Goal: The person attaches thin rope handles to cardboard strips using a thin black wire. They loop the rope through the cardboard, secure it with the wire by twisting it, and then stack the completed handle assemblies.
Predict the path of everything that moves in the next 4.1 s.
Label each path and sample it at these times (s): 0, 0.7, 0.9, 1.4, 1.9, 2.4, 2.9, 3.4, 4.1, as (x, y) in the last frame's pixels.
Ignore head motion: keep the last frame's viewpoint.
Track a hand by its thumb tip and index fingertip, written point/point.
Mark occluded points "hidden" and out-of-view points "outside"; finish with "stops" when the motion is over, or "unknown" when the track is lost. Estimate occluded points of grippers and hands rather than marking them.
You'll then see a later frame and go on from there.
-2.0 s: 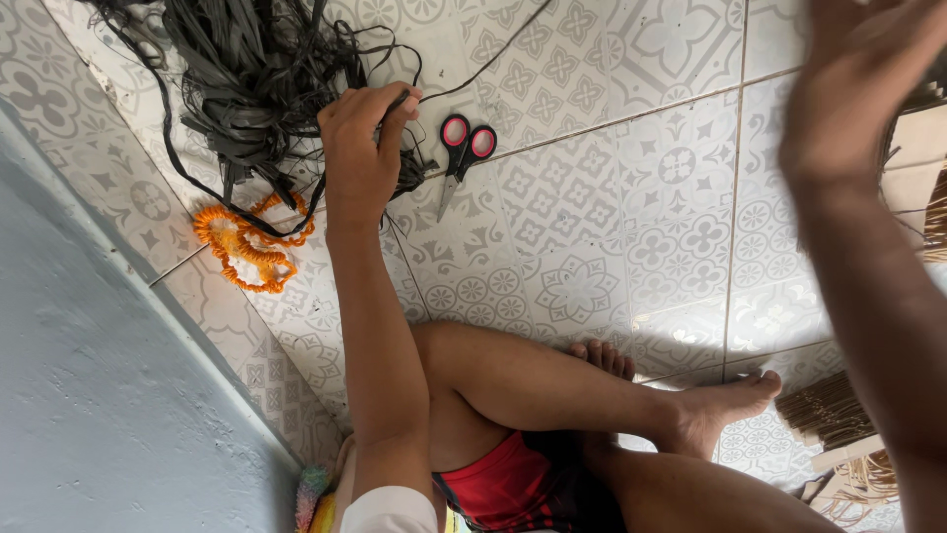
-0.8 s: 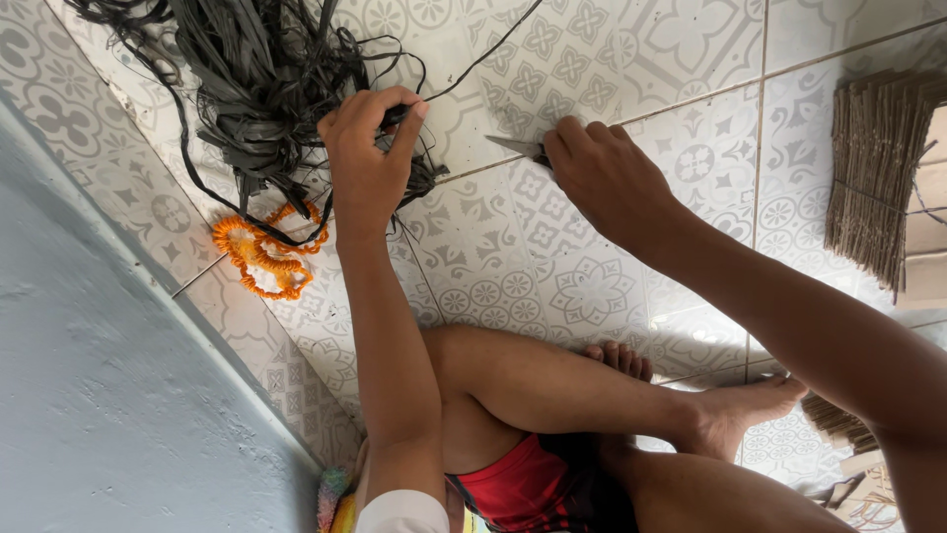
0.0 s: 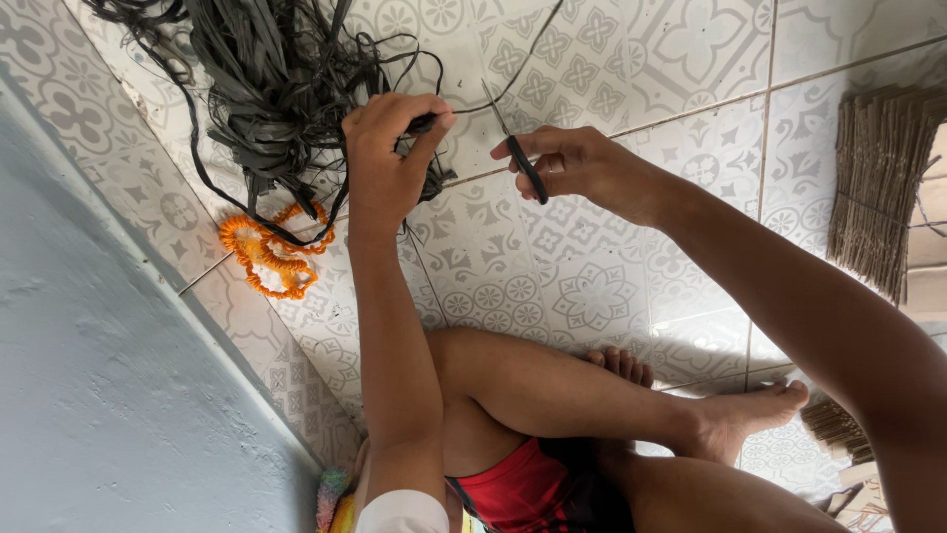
red and black scissors: (515, 148) (532, 172) (540, 181) (573, 181) stops
thin black wire strand: (539, 37) outside outside outside outside (821, 372) outside (862, 512) (804, 417)
left hand: (451, 117)/(450, 116) (401, 93)/(403, 84) (399, 119)/(414, 93) (559, 97)/(545, 51) (534, 88)/(537, 88) (634, 218)/(640, 219) (833, 404)/(842, 403) (805, 405)/(814, 408) (744, 308)/(752, 304)
right hand: (517, 185)/(492, 161) (561, 188)/(528, 155) (575, 185)/(556, 175) (645, 14)/outside (701, 28)/(700, 37) (886, 414)/(890, 414) outside (844, 526)/(850, 519) (788, 457)/(801, 457)

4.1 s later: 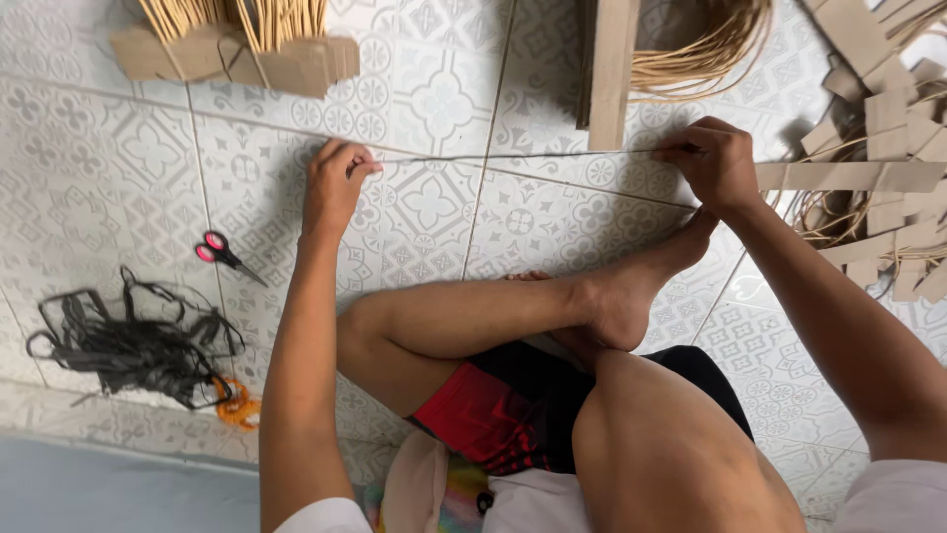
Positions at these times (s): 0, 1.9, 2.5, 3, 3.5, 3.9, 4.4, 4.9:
thin black wire strand: (518, 155) (459, 167) (459, 167) (459, 167) (459, 167) (470, 158) (464, 151) (469, 145)
stack of cardboard strips with rope handles: (644, 59) (603, 103) (568, 142) (561, 146) stops
left hand: (383, 163)/(372, 160) (593, 68)/(563, 34) (540, 162)/(535, 135) (541, 164)/(539, 144) stops
right hand: (661, 153)/(662, 141) (672, 52)/(672, 65) (619, 134)/(618, 125) (589, 145)/(594, 161) (590, 129)/(595, 146) (587, 137)/(596, 160) (576, 155)/(569, 152) (572, 172)/(555, 173)

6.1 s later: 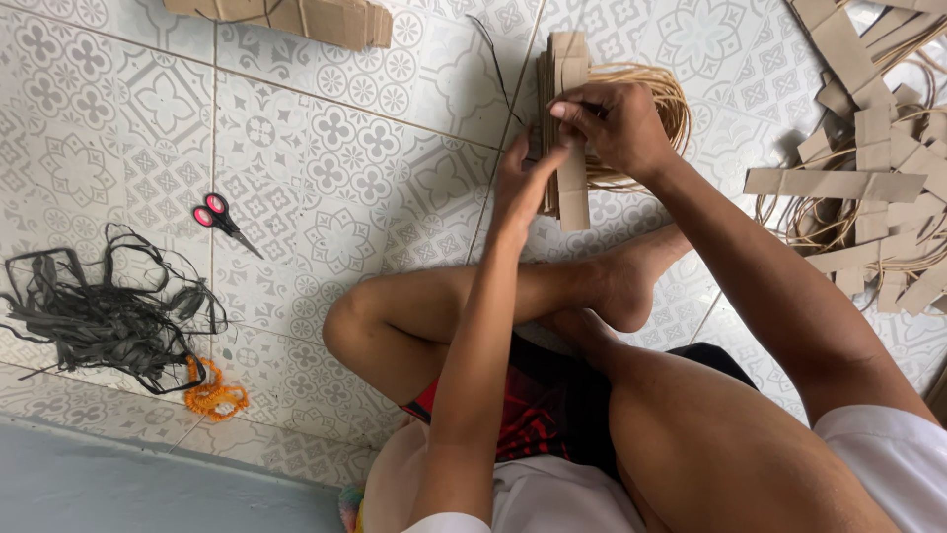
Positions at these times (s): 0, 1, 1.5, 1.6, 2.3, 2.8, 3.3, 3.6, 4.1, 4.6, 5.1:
thin black wire strand: (511, 107) (535, 121) (555, 130) (558, 126) (560, 126) (568, 132) (561, 129) (572, 119) (559, 128) (560, 135) (558, 145)
left hand: (564, 134)/(556, 118) (520, 120)/(506, 101) (549, 139)/(552, 133) (551, 136)/(550, 131) (565, 140)/(561, 130) (559, 134)/(559, 119) (555, 125)/(553, 135) (568, 112)/(560, 126) (544, 124)/(545, 119) (531, 151)/(533, 143) (526, 170)/(527, 173)
right hand: (552, 110)/(554, 113) (556, 109)/(558, 124) (556, 120)/(556, 110) (557, 121)/(555, 111) (570, 121)/(564, 127) (578, 141)/(579, 145) (578, 129)/(572, 124) (582, 131)/(572, 122) (587, 142)/(578, 125) (586, 130)/(585, 135) (588, 133)/(588, 134)

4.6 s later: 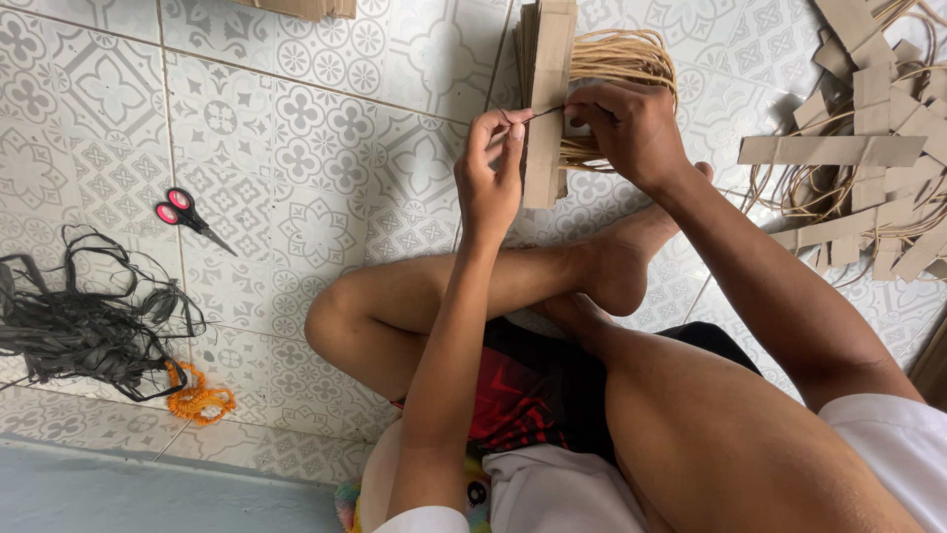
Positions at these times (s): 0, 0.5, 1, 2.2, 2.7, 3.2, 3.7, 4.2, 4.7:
thin black wire strand: (545, 111) (544, 123) (534, 125) (553, 117) (562, 114) (569, 110) (564, 114) (560, 110) (556, 113)
left hand: (514, 130)/(516, 121) (510, 151)/(511, 153) (474, 144)/(444, 138) (463, 147)/(535, 122) (467, 136)/(550, 117) (482, 129)/(558, 113) (486, 130)/(556, 116) (488, 133)/(550, 119) (486, 137)/(538, 133)
right hand: (573, 105)/(572, 110) (575, 108)/(575, 109) (583, 109)/(586, 119) (594, 105)/(604, 127) (613, 97)/(619, 115) (616, 95)/(616, 100) (588, 129)/(575, 132) (560, 112)/(567, 104) (554, 115)/(559, 106)

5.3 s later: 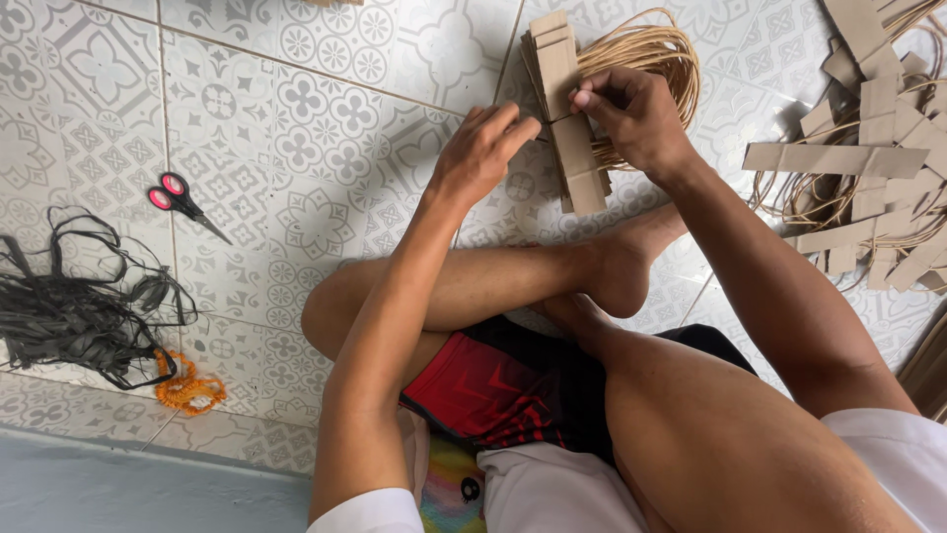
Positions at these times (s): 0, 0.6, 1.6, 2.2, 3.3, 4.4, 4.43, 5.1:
thin black wire strand: (559, 118) (550, 110) (571, 95) (571, 111) (554, 103) stops
left hand: (490, 130)/(527, 132) (535, 122)/(534, 99) (556, 110)/(567, 88) (563, 117)/(554, 141) (534, 114)/(533, 131) (544, 101)/(560, 100) (545, 100)/(560, 99) (554, 114)/(553, 108)
right hand: (575, 95)/(576, 99) (559, 102)/(557, 99) (569, 101)/(563, 92) (572, 98)/(569, 101) (573, 112)/(577, 125) (574, 113)/(564, 104) stops

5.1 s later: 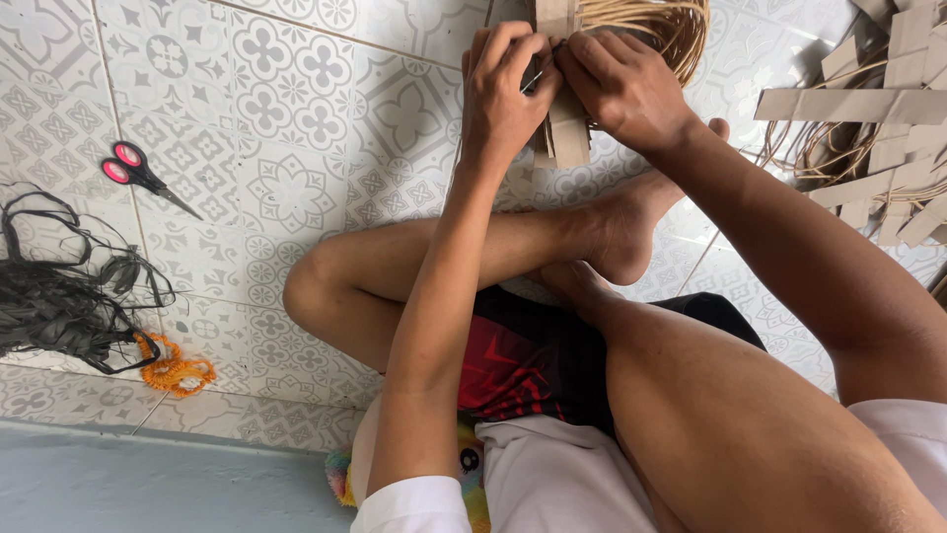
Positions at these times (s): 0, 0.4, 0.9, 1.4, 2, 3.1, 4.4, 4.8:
left hand: (549, 59)/(549, 52) (545, 58)/(546, 55) (537, 45)/(548, 32) (536, 14)/(538, 43) (539, 21)/(536, 52) (537, 58)/(541, 54) (551, 40)/(540, 50) (531, 48)/(531, 49)

